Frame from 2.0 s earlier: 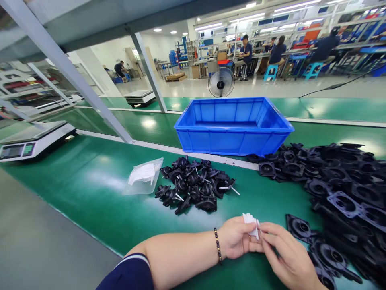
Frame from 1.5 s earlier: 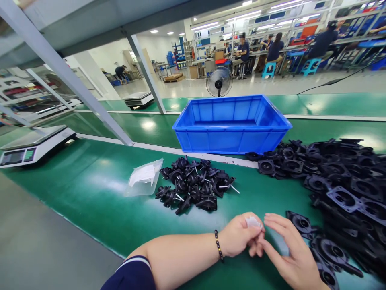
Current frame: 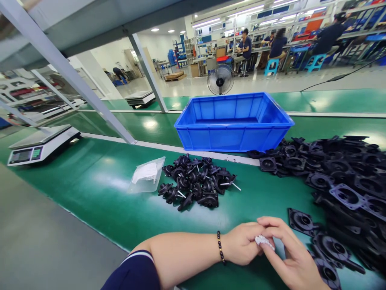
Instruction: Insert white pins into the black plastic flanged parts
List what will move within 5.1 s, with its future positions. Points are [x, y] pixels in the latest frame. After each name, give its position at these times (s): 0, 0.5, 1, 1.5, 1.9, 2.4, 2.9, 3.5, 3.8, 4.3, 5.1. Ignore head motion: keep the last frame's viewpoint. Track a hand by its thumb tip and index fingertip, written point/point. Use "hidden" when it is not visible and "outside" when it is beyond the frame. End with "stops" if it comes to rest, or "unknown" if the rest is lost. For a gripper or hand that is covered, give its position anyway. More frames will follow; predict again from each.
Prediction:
bunch of white pins: [263, 241] [262, 241] [263, 241] [263, 241] [263, 240] [256, 226] [257, 231] [261, 229] [264, 233] [256, 225] [264, 222]
left hand: [267, 244]/[270, 251] [266, 244]/[271, 250] [265, 244]/[271, 252] [265, 243]/[271, 251] [266, 244]/[270, 250] [261, 229]/[265, 241] [265, 236]/[265, 245] [276, 246]/[267, 242] [277, 250]/[266, 230] [266, 238]/[254, 208] unknown
right hand: [264, 243]/[264, 237] [264, 244]/[263, 236] [264, 244]/[262, 230] [264, 244]/[261, 231] [264, 243]/[260, 230] [254, 237]/[252, 212] [252, 237]/[249, 215] [262, 234]/[249, 215] [258, 235]/[250, 236] [251, 231]/[248, 229] [259, 219]/[253, 220]

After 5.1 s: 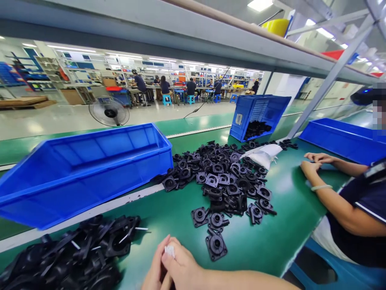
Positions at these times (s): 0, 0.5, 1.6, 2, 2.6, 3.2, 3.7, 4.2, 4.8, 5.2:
bunch of white pins: [170, 251] [177, 241] hidden [172, 258] [172, 256] [172, 247] [172, 248] [173, 249] [172, 255] [173, 257]
right hand: [161, 256]/[162, 260] [170, 239]/[170, 247] [169, 257]/[165, 255] [168, 258]/[165, 261] [168, 258]/[164, 259] [168, 257]/[166, 258] [163, 252]/[165, 257] [163, 251]/[162, 255] [162, 260]/[165, 260] [165, 254]/[171, 258]

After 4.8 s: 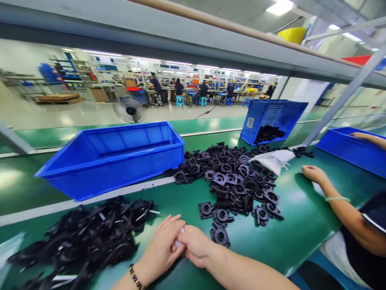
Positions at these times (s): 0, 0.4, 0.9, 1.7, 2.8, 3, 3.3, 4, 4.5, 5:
bunch of white pins: [180, 237] [180, 239] [185, 223] [179, 223] [182, 226] [182, 226] [181, 228] [183, 227] stops
left hand: [183, 241]/[186, 225] [186, 244]/[187, 226] [192, 245]/[183, 207] [174, 222]/[181, 215] [175, 225]/[175, 229] [176, 225]/[175, 231] [174, 226]/[175, 231] [174, 226]/[173, 234] [173, 223]/[171, 235] [172, 225]/[170, 236]
right hand: [172, 239]/[173, 241] [174, 234]/[179, 240] [180, 226]/[181, 230] [174, 229]/[178, 226] [174, 231]/[180, 239] [174, 231]/[180, 240] [172, 234]/[178, 242] [172, 231]/[181, 235] [174, 231]/[178, 234] [174, 232]/[178, 237]

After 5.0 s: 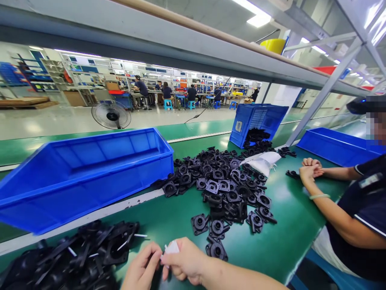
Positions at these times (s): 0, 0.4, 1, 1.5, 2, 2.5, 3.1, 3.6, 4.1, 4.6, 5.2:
bunch of white pins: [172, 249] [170, 251] [171, 245] [168, 241] [173, 241] [170, 243] [170, 244] [170, 246] outside [170, 260] [172, 244]
blue plastic bin: [89, 176] [89, 176] [89, 176] [89, 176] [89, 176] [89, 176] [117, 167] [127, 168] stops
black plastic flanged part: [159, 184] [159, 184] [159, 184] [159, 184] [167, 185] [176, 201] [188, 231] [188, 231] [188, 241] [150, 259] [145, 252]
left hand: [160, 251]/[158, 264] [162, 250]/[159, 265] [150, 242]/[154, 227] [133, 226]/[124, 218] [176, 188]/[164, 177] [184, 191]/[182, 190] [151, 158]/[137, 159] [149, 170]/[140, 169] [190, 246]/[187, 233] [151, 256]/[153, 245] [129, 245]/[152, 239]
right hand: [162, 262]/[167, 266] [163, 263]/[165, 270] [160, 251]/[161, 258] [159, 248]/[163, 254] [163, 246]/[164, 252] [160, 248]/[163, 257] [160, 251]/[164, 263] [158, 255]/[164, 266] outside [158, 275]/[162, 279] [159, 255]/[166, 250]

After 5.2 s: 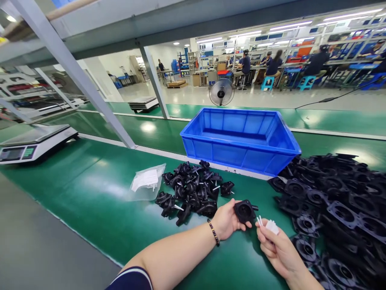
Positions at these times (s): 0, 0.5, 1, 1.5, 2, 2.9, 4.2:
bunch of white pins: [271, 228] [272, 227] [271, 228] [271, 230] [272, 231] [289, 225] [284, 225]
black plastic flanged part: [245, 212] [251, 214] [254, 216] [256, 217] [257, 218] [257, 219] [254, 221]
left hand: [236, 198]/[248, 206] [246, 208]/[250, 207] [253, 220]/[253, 210] [258, 229]/[255, 212] [260, 235]/[257, 214] [257, 236]/[253, 204] [264, 265]/[275, 252]
right hand: [261, 226]/[258, 225] [261, 222]/[260, 230] [259, 223]/[263, 234] [260, 226]/[266, 239] [259, 225]/[265, 238] [277, 215]/[272, 219] [272, 215]/[268, 219]

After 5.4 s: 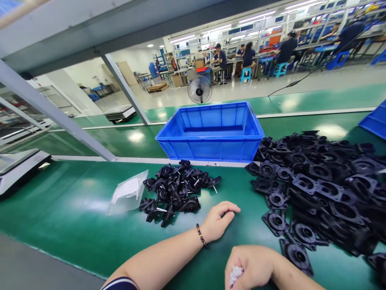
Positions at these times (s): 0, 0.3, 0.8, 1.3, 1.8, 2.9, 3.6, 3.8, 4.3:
bunch of white pins: [236, 275] [236, 286] [235, 246] [246, 208] [243, 212] [243, 214] [256, 206] stops
black plastic flanged part: [276, 222] [279, 221] [232, 210] [226, 204] [226, 205] [228, 210] [225, 205] [226, 207] [225, 203]
left hand: [234, 213]/[240, 212] [276, 234]/[286, 223] [234, 207]/[231, 205] [223, 198]/[226, 202] [222, 199]/[223, 202] [227, 206]/[225, 204] [226, 212]/[225, 203] [231, 214]/[231, 204] [227, 212]/[228, 202]
right hand: outside outside [229, 258]/[230, 255] [236, 206]/[237, 213] [233, 209]/[233, 219] [231, 212]/[233, 221] [244, 201]/[244, 208] [244, 202]/[244, 208] [241, 203]/[243, 209]

